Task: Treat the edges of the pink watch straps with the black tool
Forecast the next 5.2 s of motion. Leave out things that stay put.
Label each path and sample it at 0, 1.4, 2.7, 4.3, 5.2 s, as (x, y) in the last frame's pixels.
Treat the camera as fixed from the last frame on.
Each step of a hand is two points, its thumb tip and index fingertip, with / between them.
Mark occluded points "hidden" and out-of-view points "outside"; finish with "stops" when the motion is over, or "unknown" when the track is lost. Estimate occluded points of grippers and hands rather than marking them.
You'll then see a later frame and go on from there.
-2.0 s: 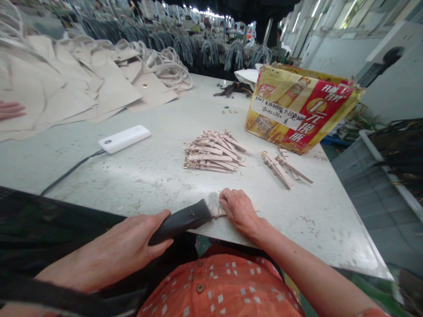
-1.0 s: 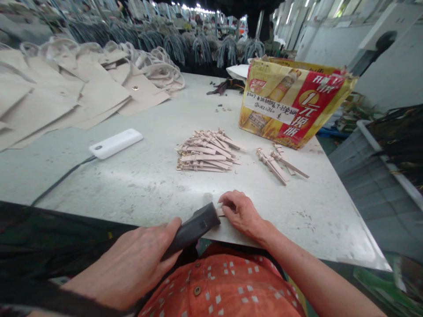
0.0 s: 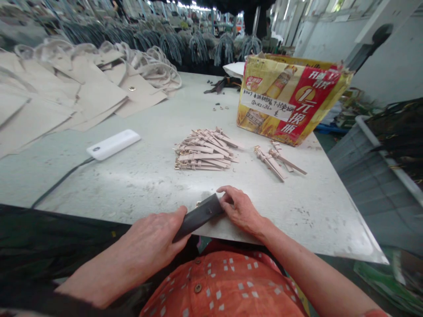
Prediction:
black handheld trimmer tool: (197, 217) (193, 208) (183, 217) (161, 218) (174, 225)
pink buckled strap: (225, 201) (227, 210) (226, 210) hidden hidden
pink buckled strap: hidden hidden hidden (204, 173) (221, 207)
left hand: (184, 229)/(185, 228) (180, 224)/(178, 218) (170, 235)/(171, 228) (154, 233)/(154, 231) (162, 242)/(158, 242)
right hand: (221, 206)/(212, 196) (225, 218)/(222, 209) (223, 218)/(217, 214) (208, 178)/(202, 176) (217, 212)/(216, 211)

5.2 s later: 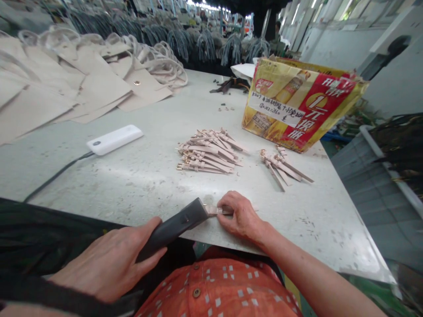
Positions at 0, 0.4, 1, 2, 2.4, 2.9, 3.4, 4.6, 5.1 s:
black handheld trimmer tool: (173, 228) (187, 222) (186, 218) (165, 217) (171, 227) (182, 222) (180, 219) (189, 213) (175, 220)
left hand: (160, 246)/(155, 245) (176, 240)/(173, 238) (174, 235)/(172, 236) (158, 235)/(150, 234) (162, 247)/(158, 242) (169, 242)/(168, 238) (169, 238)/(167, 235) (176, 232)/(172, 229) (163, 240)/(162, 234)
right hand: (218, 216)/(217, 215) (219, 217)/(216, 214) (223, 218)/(223, 216) (225, 209)/(221, 211) (220, 216)/(220, 223) (215, 216)/(213, 220) (218, 207)/(215, 211) (215, 201)/(214, 205) (226, 215)/(222, 213)

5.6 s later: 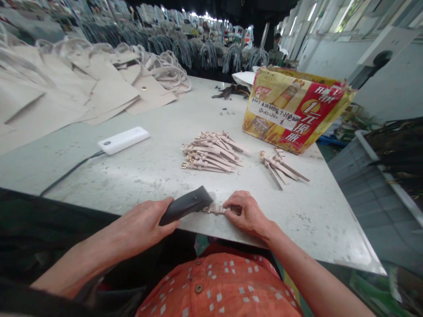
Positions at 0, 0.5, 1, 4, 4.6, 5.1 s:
black handheld trimmer tool: (185, 205) (201, 213) (205, 211) (161, 213) (165, 217) (172, 228)
pink buckled strap: (223, 210) (233, 211) (235, 212) hidden hidden hidden
pink buckled strap: hidden hidden hidden (208, 170) (220, 201) (217, 210)
left hand: (177, 221)/(171, 220) (189, 229)/(187, 226) (190, 226)/(189, 222) (154, 223)/(153, 225) (159, 231)/(156, 233) (163, 244)/(160, 244)
right hand: (225, 213)/(220, 212) (229, 217)/(218, 202) (229, 217)/(219, 198) (208, 170)/(206, 171) (223, 205)/(211, 196) (212, 213)/(212, 211)

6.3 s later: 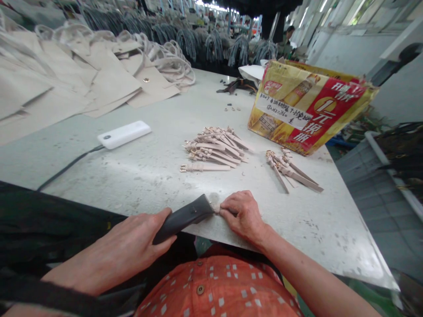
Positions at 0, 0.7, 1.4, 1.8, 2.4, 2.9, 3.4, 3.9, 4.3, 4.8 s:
black handheld trimmer tool: (183, 218) (186, 216) (190, 214) (182, 215) (193, 212) (190, 219) (190, 217) (186, 214) (193, 213) (198, 211)
pink buckled strap: (221, 210) (222, 208) (229, 209) (227, 209) (229, 209) (229, 209) (229, 210) (227, 208) (230, 210) (232, 211)
left hand: (173, 236)/(170, 235) (175, 234)/(172, 234) (177, 230)/(174, 231) (173, 232)/(170, 231) (179, 229)/(177, 228) (177, 234)/(175, 233) (176, 232)/(174, 231) (179, 230)/(174, 230) (181, 230)/(177, 230) (184, 225)/(182, 224)
right hand: (216, 211)/(216, 214) (218, 214)/(221, 218) (226, 213)/(222, 213) (226, 213)/(221, 212) (226, 212)/(219, 212) (226, 212)/(218, 210) (226, 212)/(219, 211) (225, 213)/(216, 211) (223, 217)/(217, 200) (225, 218)/(219, 200)

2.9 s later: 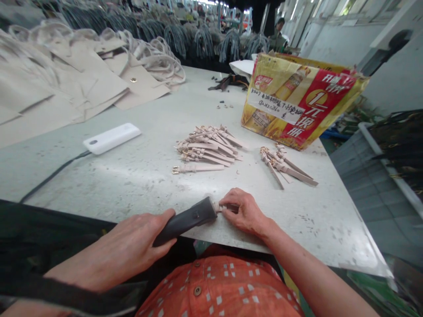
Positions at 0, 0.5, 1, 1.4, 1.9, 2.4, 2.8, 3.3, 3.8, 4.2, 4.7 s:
black handheld trimmer tool: (185, 221) (184, 219) (181, 216) (187, 215) (193, 212) (177, 219) (183, 216) (177, 202) (173, 220) (170, 233) (168, 227)
pink buckled strap: (225, 209) (225, 209) (223, 208) (226, 210) (228, 210) (226, 211) (226, 211) (221, 209) (220, 222) (220, 226) (216, 226)
left hand: (172, 238)/(170, 237) (171, 236)/(169, 235) (173, 234)/(168, 233) (176, 234)/(172, 234) (179, 228)/(177, 227) (166, 238)/(165, 236) (170, 234)/(166, 234) (173, 219)/(166, 219) unknown
right hand: (222, 211)/(214, 210) (223, 212)/(215, 211) (221, 212)/(212, 211) (220, 216)/(212, 200) (222, 217)/(214, 200) (220, 216)/(219, 212) (219, 216)/(218, 213) (226, 212)/(219, 212) (225, 219)/(219, 227) (223, 234)/(219, 235) (212, 235)/(200, 231)

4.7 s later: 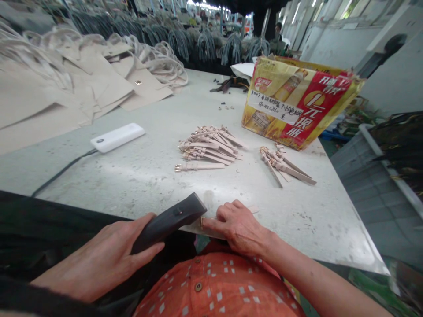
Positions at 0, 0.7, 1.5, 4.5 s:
black handheld trimmer tool: (169, 223) (174, 233) (187, 224) hidden
pink buckled strap: (215, 223) (226, 221) (227, 220) hidden
small bunch of pink straps: (283, 165) (283, 165) (283, 165) (288, 121)
left hand: (162, 240)/(157, 240) (166, 248)/(162, 248) (175, 242)/(175, 243) unknown
right hand: (212, 232)/(200, 227) (220, 226)/(218, 224) (218, 228)/(224, 223) (282, 139)/(285, 137)

